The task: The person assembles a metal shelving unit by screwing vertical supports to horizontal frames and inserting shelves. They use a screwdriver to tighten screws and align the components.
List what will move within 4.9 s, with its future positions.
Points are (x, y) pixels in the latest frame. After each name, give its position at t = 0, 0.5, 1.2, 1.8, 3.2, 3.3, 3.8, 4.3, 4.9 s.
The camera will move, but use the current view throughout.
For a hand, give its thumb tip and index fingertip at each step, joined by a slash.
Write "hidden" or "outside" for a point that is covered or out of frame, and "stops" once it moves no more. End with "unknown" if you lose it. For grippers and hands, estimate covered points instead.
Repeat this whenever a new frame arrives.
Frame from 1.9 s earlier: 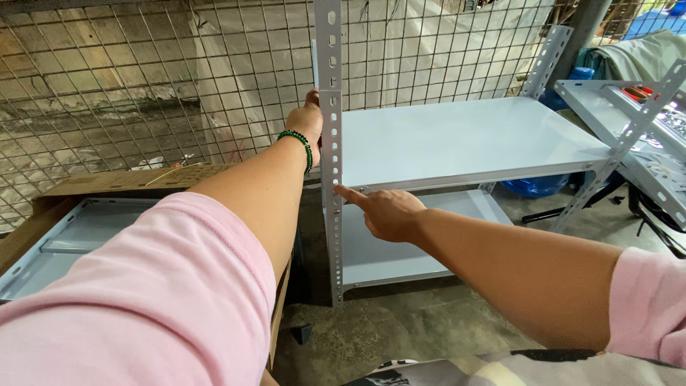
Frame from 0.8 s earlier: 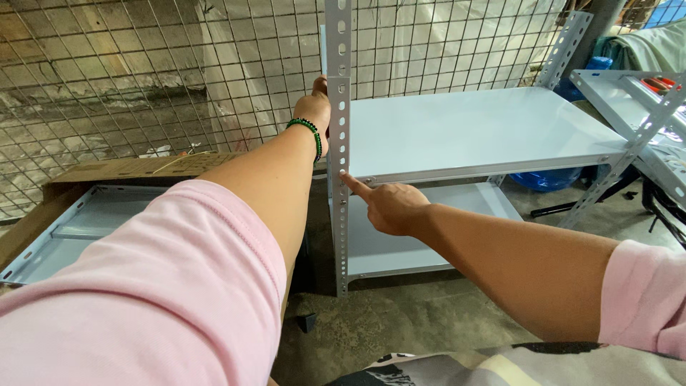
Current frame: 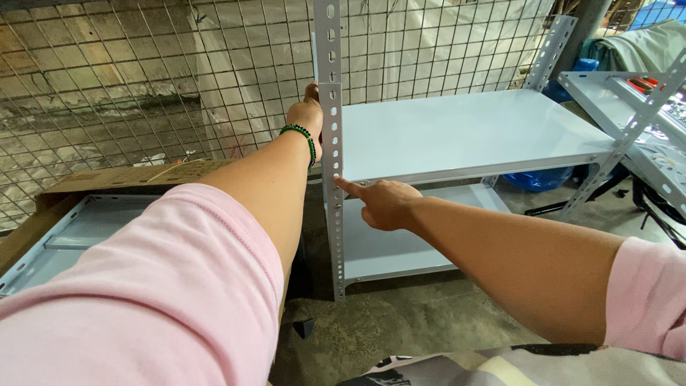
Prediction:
gray slotted metal angle post: (328, 48) (329, 49) (329, 44) (326, 35) (322, 12) stops
left hand: (310, 79)/(330, 108) (310, 79)/(329, 110) (311, 84)/(329, 110) (310, 85)/(326, 110) (312, 89)/(327, 118) (312, 92)/(324, 124) (311, 91)/(325, 120) (312, 93)/(329, 117) (313, 106)/(328, 114)
right hand: (373, 210)/(340, 176) (364, 198)/(340, 165) (362, 174)/(336, 139) (358, 164)/(335, 117) (351, 109)/(335, 53) (353, 111)/(334, 54) (352, 110)/(334, 57) (349, 96)/(332, 37) (347, 68)/outside

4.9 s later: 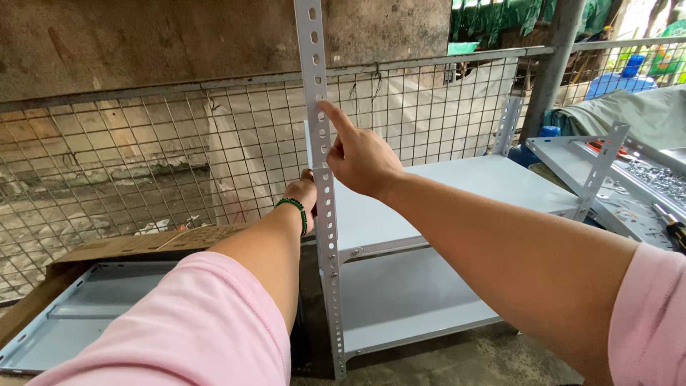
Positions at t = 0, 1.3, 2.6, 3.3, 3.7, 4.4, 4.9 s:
gray slotted metal angle post: (316, 104) (315, 106) (398, 124) (452, 148) (436, 180) (425, 196) (425, 192)
left hand: (309, 179)/(322, 185) (308, 173)/(323, 188) (370, 113)/(365, 95) (459, 146)/(440, 153) (431, 212)/(421, 221) (420, 239)/(411, 248) (416, 242)/(408, 252)
right hand: (336, 155)/(324, 101) (330, 112)/(322, 42) (418, 88)/(418, 84) (475, 144)/(467, 139) (441, 184)/(439, 197) (434, 180)/(427, 203) (439, 160)/(430, 183)

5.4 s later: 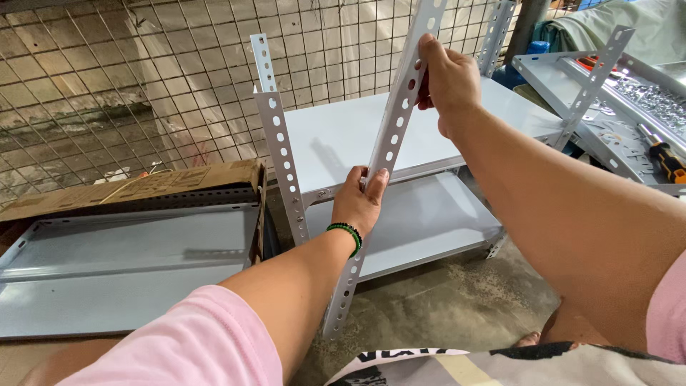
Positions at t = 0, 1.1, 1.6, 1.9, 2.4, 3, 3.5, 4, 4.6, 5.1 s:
gray slotted metal angle post: (403, 99) (411, 94) (408, 94) (357, 64) (327, 62) (282, 44) (263, 23) (266, 33) stops
left hand: (387, 172)/(376, 182) (382, 180)/(373, 190) (381, 175)/(371, 183) (361, 83)/(350, 95) outside/(244, 20) (258, 80)/(276, 101) (251, 81)/(276, 95) (251, 79)/(276, 97) (256, 71)/(280, 90) (258, 73)/(282, 92)
right hand: (427, 32)/(418, 71) outside/(452, 29) outside/(454, 22) (383, 145)/(371, 150) (331, 72)/(328, 83) (284, 41)/(281, 54) (266, 33)/(260, 45) (299, 89)/(297, 94) (294, 153)/(295, 155) (296, 156)/(295, 160)

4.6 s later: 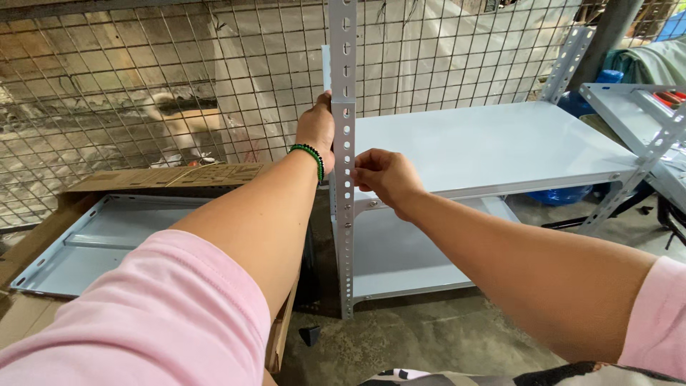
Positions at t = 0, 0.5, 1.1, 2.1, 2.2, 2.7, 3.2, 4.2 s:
gray slotted metal angle post: (343, 59) (344, 59) (345, 55) (363, 72) (364, 71) (364, 76) (366, 72) (365, 66)
left hand: (324, 90)/(344, 109) (326, 92)/(345, 111) (330, 95)/(344, 110) (342, 96)/(361, 109) stops
right hand: (351, 170)/(351, 172) (353, 173)/(351, 177) (354, 173)/(353, 178) (371, 199)/(365, 191) (373, 199)/(365, 186) (373, 194)/(365, 172) (371, 195)/(368, 188) (364, 173)/(376, 172)

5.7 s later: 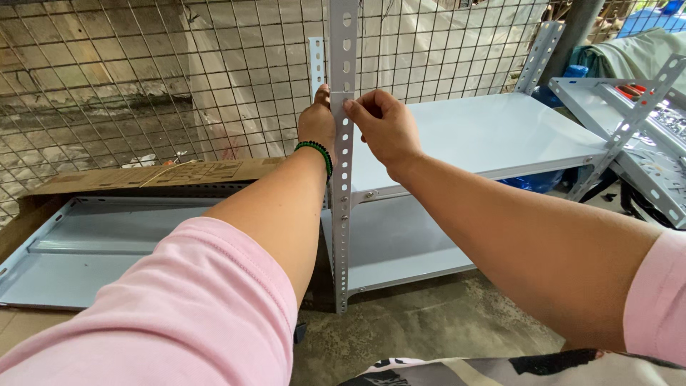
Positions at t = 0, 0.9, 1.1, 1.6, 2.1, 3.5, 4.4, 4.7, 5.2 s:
gray slotted metal angle post: (343, 54) (342, 62) (342, 64) (341, 67) (340, 72) (344, 59) (343, 56) (343, 62) (343, 82)
right hand: (346, 102)/(354, 117) (346, 107)/(342, 110) (345, 104)/(342, 109) (358, 149)/(350, 154) (365, 182)/(360, 181) (346, 167)/(353, 180) (346, 153)/(353, 159) (347, 162)/(346, 164) (347, 167)/(347, 171)

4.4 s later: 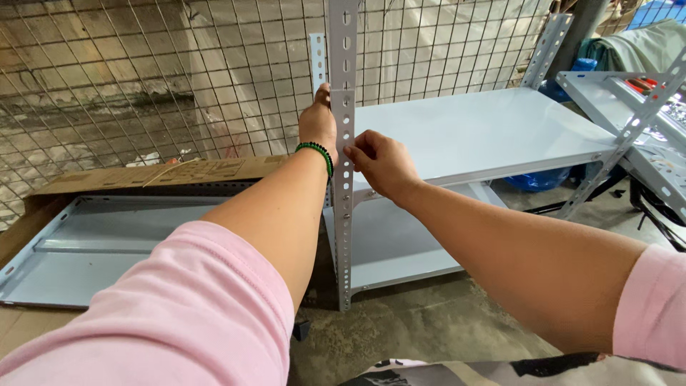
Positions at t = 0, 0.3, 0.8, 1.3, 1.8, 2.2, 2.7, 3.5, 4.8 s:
gray slotted metal angle post: (343, 51) (343, 58) (343, 77) (342, 108) (342, 126) (342, 121) (341, 114) (337, 75) (338, 66)
left hand: (322, 84)/(340, 104) (321, 80)/(342, 102) (319, 78)/(342, 106) (316, 86)/(329, 114) (319, 98)/(325, 110) (321, 96)/(329, 103) (318, 92)/(335, 110) (315, 86)/(339, 94) (318, 85)/(340, 99)
right hand: (346, 150)/(353, 156) (348, 160)/(347, 161) (348, 164)/(348, 169) (349, 166)/(353, 169) stops

